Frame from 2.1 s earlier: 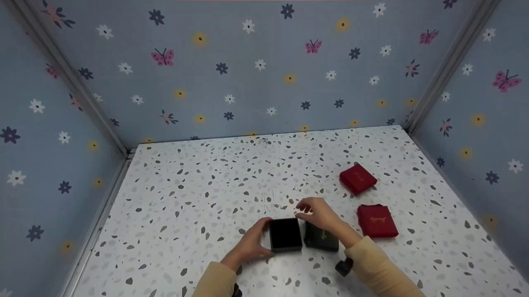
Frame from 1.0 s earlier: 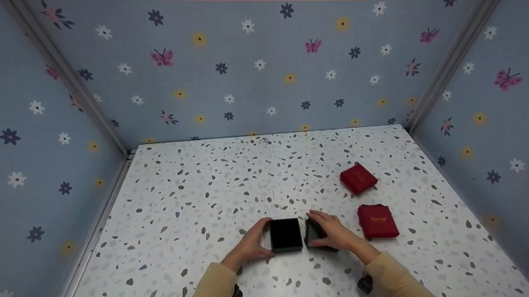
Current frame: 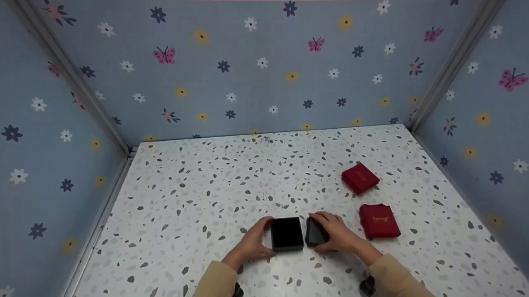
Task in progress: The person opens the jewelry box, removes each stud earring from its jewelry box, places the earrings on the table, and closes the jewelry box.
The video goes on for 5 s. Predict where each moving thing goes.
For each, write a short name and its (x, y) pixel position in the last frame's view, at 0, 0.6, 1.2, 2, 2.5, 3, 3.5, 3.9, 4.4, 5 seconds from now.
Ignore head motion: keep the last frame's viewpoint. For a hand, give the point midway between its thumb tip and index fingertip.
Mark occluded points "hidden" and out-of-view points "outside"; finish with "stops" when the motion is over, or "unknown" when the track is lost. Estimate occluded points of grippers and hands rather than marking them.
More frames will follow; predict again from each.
dark green jewelry box lid: (321, 232) (316, 231) (306, 231) (289, 231) (284, 233) stops
right hand: (305, 227) (302, 227) (291, 228) (275, 226) (272, 228) stops

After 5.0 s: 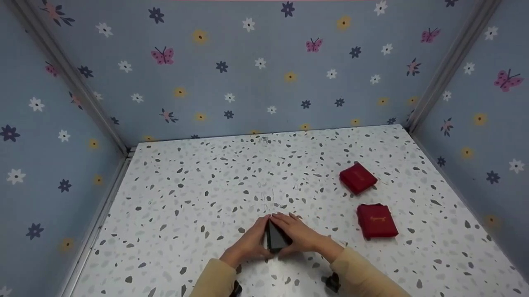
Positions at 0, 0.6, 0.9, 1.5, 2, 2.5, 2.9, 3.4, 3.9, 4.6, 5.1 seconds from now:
dark green jewelry box base: (281, 240) (282, 240) (285, 240) (288, 240) (289, 240) (286, 240) (281, 237) (269, 230) (256, 222) (234, 213) (216, 208)
dark green jewelry box lid: (281, 234) (282, 234) (285, 234) (288, 233) (289, 234) (286, 234) (281, 230) (269, 223) (256, 216) (233, 208) (215, 203)
left hand: (267, 229) (271, 228) (276, 228) (282, 230) (284, 229) (281, 229) (276, 226) (263, 219) (249, 212) (229, 204) (210, 200)
right hand: (269, 231) (271, 230) (277, 230) (301, 228) (321, 221) (337, 216) (348, 211) (360, 207) (365, 208) stops

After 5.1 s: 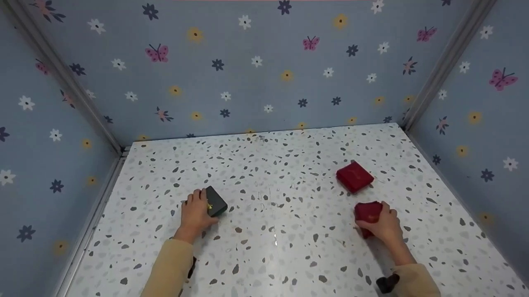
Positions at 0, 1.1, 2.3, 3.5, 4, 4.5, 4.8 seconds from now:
dark green jewelry box base: (212, 208) (187, 205) (183, 209) (181, 211) (181, 211) stops
dark green jewelry box lid: (212, 203) (187, 200) (183, 204) stops
red jewelry box base: (370, 224) (341, 223) (303, 235) (283, 241) stops
red jewelry box lid: (371, 216) (342, 218) (304, 230) (283, 236) stops
left hand: (206, 200) (180, 197) (177, 199) (178, 200) (177, 200) (177, 199) (182, 192)
right hand: (364, 208) (335, 210) (296, 224) (274, 231) stops

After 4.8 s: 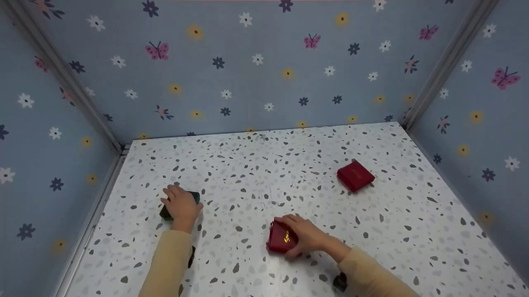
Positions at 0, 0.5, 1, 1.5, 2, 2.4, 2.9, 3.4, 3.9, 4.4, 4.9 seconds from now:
left hand: (183, 191) (201, 190) (219, 199) (237, 211) (254, 223) (261, 227) (266, 229) stops

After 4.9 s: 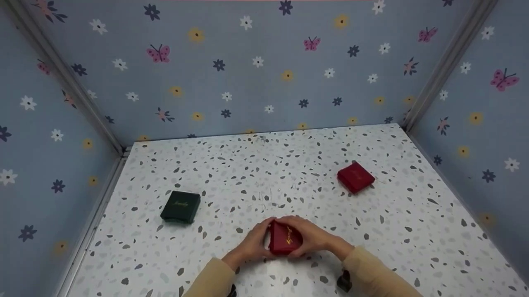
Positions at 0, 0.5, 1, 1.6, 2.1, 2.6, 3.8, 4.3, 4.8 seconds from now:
red jewelry box lid: (286, 238) (286, 237) (287, 237) (289, 235) (296, 234) (308, 232) (321, 235) stops
right hand: (277, 233) (278, 233) (278, 232) (281, 230) (288, 228) (299, 227) (311, 232) stops

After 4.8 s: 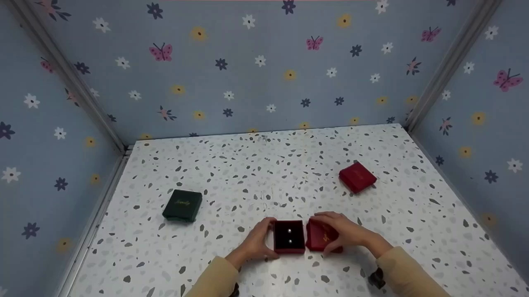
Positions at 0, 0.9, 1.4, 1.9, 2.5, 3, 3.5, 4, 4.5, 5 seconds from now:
small pearl stud earring: (289, 231) (289, 231) (289, 231) (289, 231) (289, 230) (290, 230) (290, 227) (291, 218) (292, 205) (295, 198)
right hand: (311, 230) (295, 222) (288, 221) (284, 224) (283, 226) (283, 227) (283, 223) (285, 214) (286, 202) (287, 195)

